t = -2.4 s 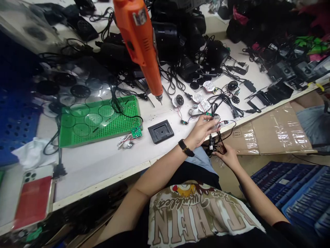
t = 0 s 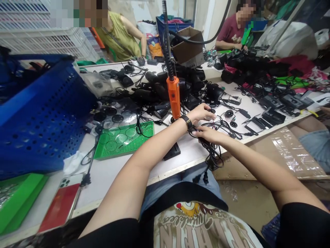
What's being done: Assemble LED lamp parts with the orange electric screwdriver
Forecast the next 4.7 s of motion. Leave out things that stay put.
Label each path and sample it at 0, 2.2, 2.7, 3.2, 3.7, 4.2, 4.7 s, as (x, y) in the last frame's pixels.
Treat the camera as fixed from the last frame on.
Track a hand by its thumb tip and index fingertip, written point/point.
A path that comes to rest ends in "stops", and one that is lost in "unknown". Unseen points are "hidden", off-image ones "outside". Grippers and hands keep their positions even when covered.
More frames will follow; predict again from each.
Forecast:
wired lamp assembly with black disc: (211, 112) (197, 138) (182, 156) (68, 163) (81, 132) (83, 139) (83, 139)
left hand: (218, 118)/(210, 108) (207, 150)/(197, 133) (187, 162)/(182, 153) (79, 160)/(79, 159) (80, 137)/(83, 126) (114, 152)/(114, 148) (149, 158)/(148, 152)

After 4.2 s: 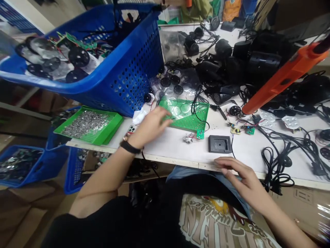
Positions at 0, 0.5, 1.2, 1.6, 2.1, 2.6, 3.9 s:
white LED module wired to green circuit board: (189, 138) (194, 141) (223, 143) (223, 143) (221, 142) (219, 140) (182, 136)
black rectangular jig: (220, 144) (220, 144) (220, 144) (220, 144) (230, 142) (229, 142) (218, 144)
left hand: (172, 122)/(172, 118) (200, 142)/(200, 137) (226, 151)/(222, 135) (226, 151)/(220, 134) (223, 150)/(218, 133) (220, 149)/(215, 130) (192, 144)/(169, 126)
right hand: (223, 171)/(216, 165) (233, 157)/(228, 151) (228, 149)/(227, 137) (229, 149)/(228, 137) (232, 152)/(234, 139) (231, 153)/(232, 140) (214, 156)/(215, 142)

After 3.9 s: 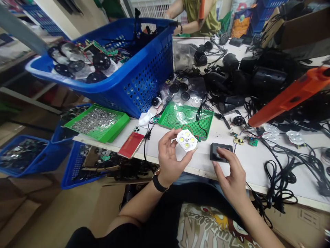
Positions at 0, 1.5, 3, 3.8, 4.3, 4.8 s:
orange electric screwdriver: (289, 96) (289, 96) (288, 114) (292, 143) (287, 141) (293, 154)
white LED module wired to green circuit board: (187, 141) (225, 150) (224, 152) stops
left hand: (196, 150)/(175, 130) (220, 160)/(219, 154) (222, 159)/(225, 146) (222, 159)/(225, 145) (222, 159)/(225, 146) (224, 162)/(223, 151)
right hand: (216, 163)/(218, 150) (233, 150)/(232, 147) (312, 121)/(251, 109) (242, 139)/(240, 130) (239, 139)/(241, 136) (260, 147)/(255, 146)

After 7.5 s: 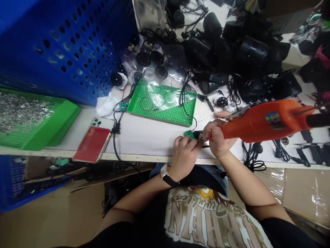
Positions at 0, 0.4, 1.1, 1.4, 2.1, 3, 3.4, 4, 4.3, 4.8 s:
orange electric screwdriver: (260, 123) (308, 142) (293, 125) (287, 123) (305, 118) (291, 120) (302, 129) (281, 125) (299, 125) (303, 133)
white LED module wired to green circuit board: (202, 138) (207, 138) stops
left hand: (198, 146)/(204, 143) (205, 144)/(208, 143) (206, 143)/(213, 138) (206, 144)/(213, 138) (201, 148)/(206, 147) (209, 157)/(216, 154) (211, 155)/(216, 151) (208, 157)/(217, 153) (208, 157)/(216, 154) (211, 158)/(215, 155)
right hand: (214, 126)/(213, 123) (270, 136)/(266, 127) (240, 125)/(237, 126) (233, 123)/(228, 121) outside/(280, 95) (247, 121)/(240, 122) (251, 125)/(250, 119) (240, 126)/(240, 117) (253, 124)/(248, 117) (251, 132)/(245, 128)

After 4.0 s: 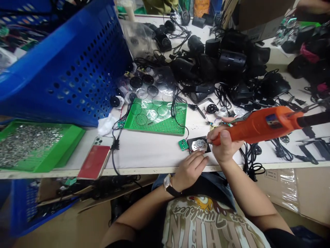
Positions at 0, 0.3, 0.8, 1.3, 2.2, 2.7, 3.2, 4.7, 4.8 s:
orange electric screwdriver: (256, 126) (268, 124) (271, 132) (267, 131) (256, 135) (258, 116) (252, 120) (263, 119) (261, 118)
right hand: (221, 131)/(222, 122) (229, 129)/(227, 122) (228, 136)/(225, 133) (228, 134)/(225, 129) (216, 138)/(212, 132) (221, 131)/(224, 118) (261, 133)/(234, 111) (277, 137)/(235, 116) (276, 136)/(234, 115)

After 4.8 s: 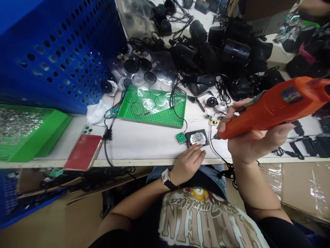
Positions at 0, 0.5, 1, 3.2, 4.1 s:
orange electric screwdriver: (272, 108) (265, 107) (263, 111) (244, 119) (275, 160)
right hand: (288, 127)/(242, 106) (279, 128)/(235, 107) (215, 127)/(221, 111) (209, 126)/(210, 124) (263, 158)/(258, 138)

